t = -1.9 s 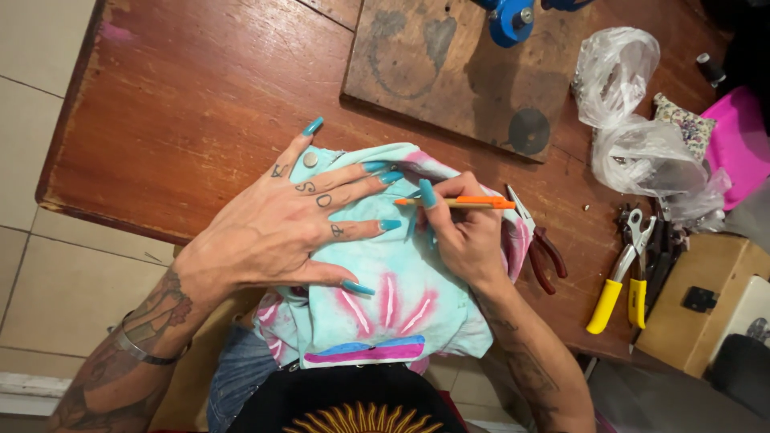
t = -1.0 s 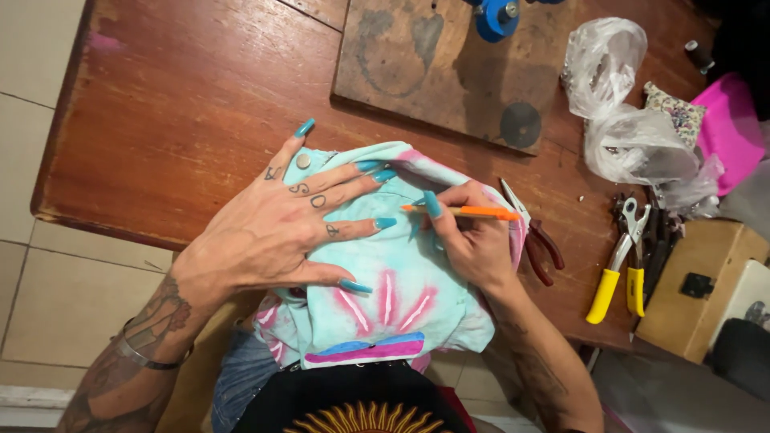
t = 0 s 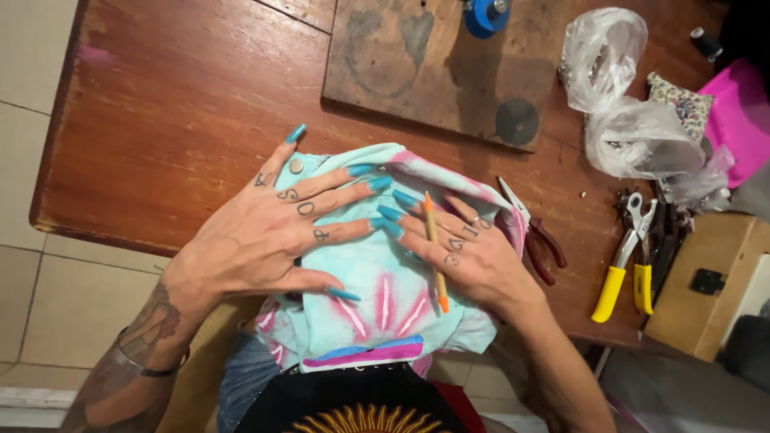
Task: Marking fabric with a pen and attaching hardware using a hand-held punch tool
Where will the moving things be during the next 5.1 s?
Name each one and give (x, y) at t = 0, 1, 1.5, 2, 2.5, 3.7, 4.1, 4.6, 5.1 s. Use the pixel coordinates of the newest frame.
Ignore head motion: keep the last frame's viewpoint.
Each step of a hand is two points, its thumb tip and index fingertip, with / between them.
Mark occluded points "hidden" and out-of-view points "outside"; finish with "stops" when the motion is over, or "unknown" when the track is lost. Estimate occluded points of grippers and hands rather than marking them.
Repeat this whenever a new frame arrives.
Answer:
orange and tan pen: (436, 251) (452, 252) (479, 268) (482, 273) (507, 283) (454, 219) (452, 219) (463, 218) (476, 228)
turquoise and pink painted denim jacket: (378, 262) (385, 261) (396, 259) (394, 269) stops
left hand: (344, 293)/(373, 225) (377, 242)/(394, 186) (368, 240)/(403, 209) (339, 260)/(382, 229) (332, 269)/(382, 237) (327, 265)/(372, 234) stops
right hand: (430, 252)/(404, 237) (446, 263)/(417, 242) (477, 271)/(450, 252) (477, 281)/(451, 259) (485, 293)/(471, 254) (428, 214)/(431, 214) (426, 215)/(428, 213) (436, 213)/(438, 216) (452, 220)/(455, 222)

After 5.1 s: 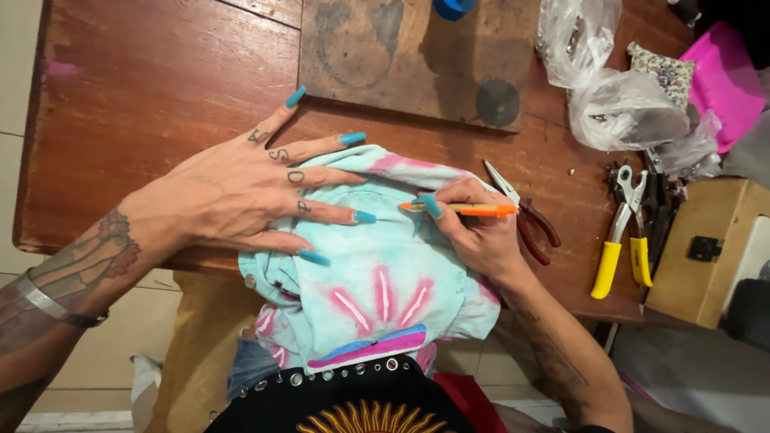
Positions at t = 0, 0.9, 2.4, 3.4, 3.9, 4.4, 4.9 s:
orange and tan pen: (458, 209) (449, 208) (471, 213) (474, 211) (468, 212) (469, 212) (503, 220)
turquoise and pink painted denim jacket: (377, 255) (376, 252) (380, 252) (391, 246) (392, 242) (393, 242) (400, 239)
left hand: (313, 258)/(355, 219) (314, 256)/(358, 217) (315, 251)/(360, 217) (358, 257)/(392, 224) (358, 253)/(389, 225) (355, 255)/(391, 225) (368, 278)/(407, 228)
right hand: (433, 204)/(437, 206) (425, 205)/(426, 201) (446, 207)/(446, 210) (452, 207)/(450, 210) (445, 208)/(442, 207) (446, 206)/(446, 207) (481, 218)/(487, 212)

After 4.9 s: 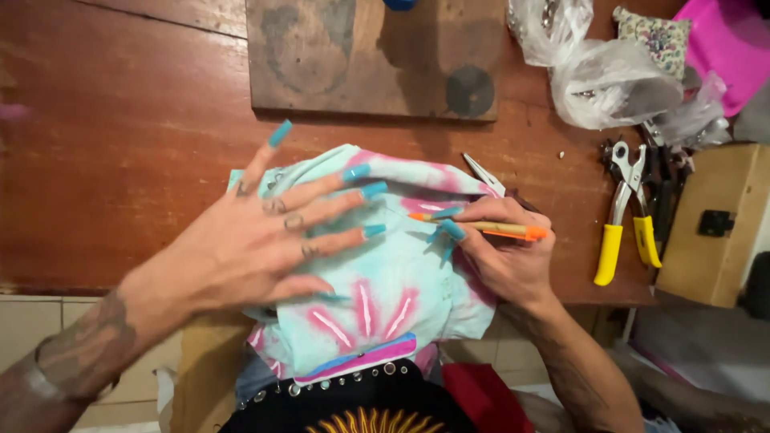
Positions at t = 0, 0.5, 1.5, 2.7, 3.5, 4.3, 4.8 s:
orange and tan pen: (476, 225) (454, 224) (453, 222) (471, 223) (467, 225) (465, 225) (491, 246)
left hand: (333, 302)/(371, 246) (406, 360)/(392, 262) (420, 355)/(391, 265) (400, 325)/(373, 251) (398, 323)/(374, 251) (397, 322)/(374, 252) (427, 352)/(416, 278)
right hand: (453, 225)/(459, 218) (439, 222)/(438, 217) (439, 221)/(435, 217) (450, 219)/(450, 218) (450, 221)/(448, 224) (448, 223)/(446, 222) (471, 239)/(472, 242)

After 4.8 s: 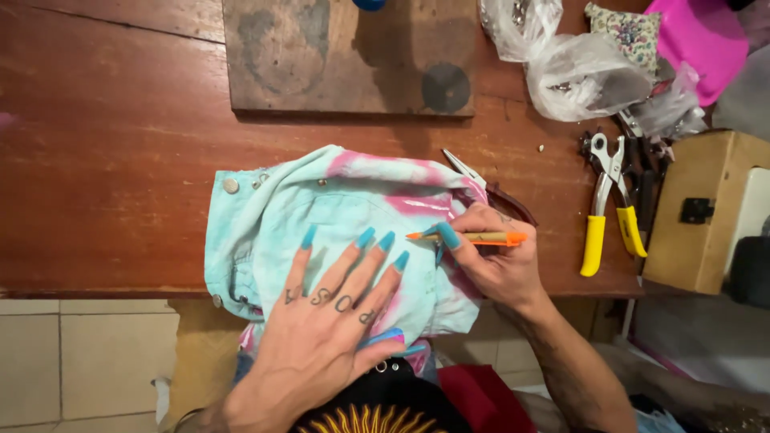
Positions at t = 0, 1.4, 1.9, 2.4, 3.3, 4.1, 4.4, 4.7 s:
orange and tan pen: (467, 238) (452, 231) (452, 232) (479, 234) (465, 245) (463, 245) (464, 244) (539, 246)
left hand: (406, 344)/(394, 271) (411, 344)/(395, 272) (410, 342)/(395, 272) (414, 348)/(399, 272) (425, 350)/(409, 275) (425, 350)/(409, 275) (423, 349)/(409, 275) (417, 332)/(403, 269)
right hand: (447, 231)/(449, 235) (435, 231)/(436, 230) (435, 229)/(437, 229) (462, 230)/(461, 230) (449, 245)/(448, 242) (447, 243)/(447, 240) (448, 242)/(450, 239) (524, 250)/(517, 235)

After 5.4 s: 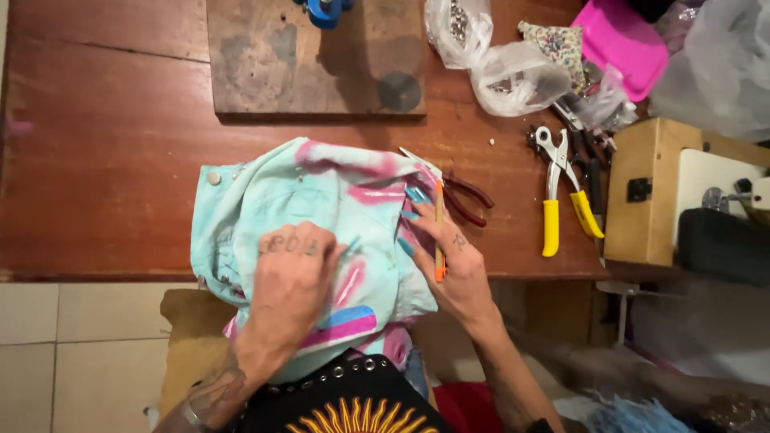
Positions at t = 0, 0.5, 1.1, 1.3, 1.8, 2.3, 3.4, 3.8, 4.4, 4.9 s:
orange and tan pen: (439, 231) (433, 237) (392, 261) (388, 247) (389, 232) (428, 222) (383, 203) (381, 202) (383, 201) (391, 207)
turquoise and pink painted denim jacket: (325, 247) (319, 259) (321, 267) (319, 265) (319, 249) (313, 247) (308, 243) stops
left hand: (345, 247)/(331, 254) (335, 268)/(322, 273) (314, 227)/(315, 191) (296, 195)/(307, 153) (341, 237)/(344, 212) (324, 241)/(312, 184) stops
right hand: (407, 246)/(410, 220) (393, 245)/(406, 224) (367, 263)/(363, 260) (354, 264)/(359, 238) (351, 260)/(363, 222) (404, 237)/(393, 205) (368, 196)/(372, 207) (366, 195)/(369, 209) (371, 192)/(373, 205) (376, 195)/(378, 210)

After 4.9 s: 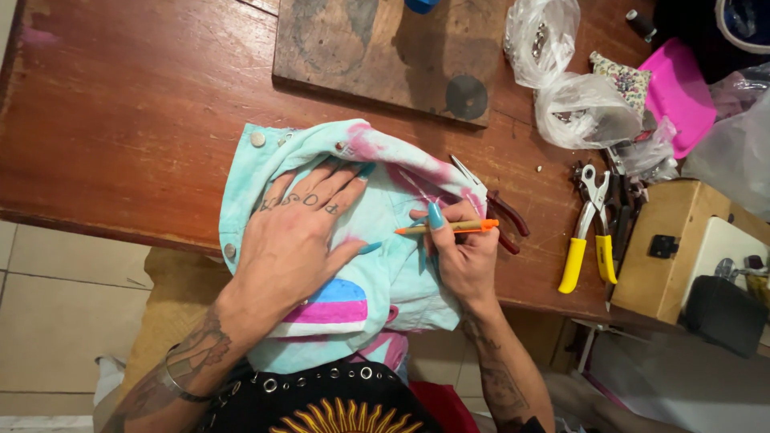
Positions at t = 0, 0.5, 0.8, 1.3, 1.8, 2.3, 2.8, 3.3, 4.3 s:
orange and tan pen: (448, 227) (447, 229) (450, 226) (446, 226) (445, 226) (445, 227) (449, 223) (443, 221) (532, 237)
turquoise and pink painted denim jacket: (351, 245) (351, 244) (352, 245) (351, 244) (352, 245) (353, 247) (353, 246) (353, 245) (364, 258)
right hand: (436, 212)/(430, 227) (433, 213)/(433, 239) (441, 211)/(438, 227) (435, 212)/(431, 225) (434, 212)/(428, 227) (433, 212)/(430, 228) (440, 209)/(434, 225) (432, 211)/(426, 221) (535, 238)/(528, 224)

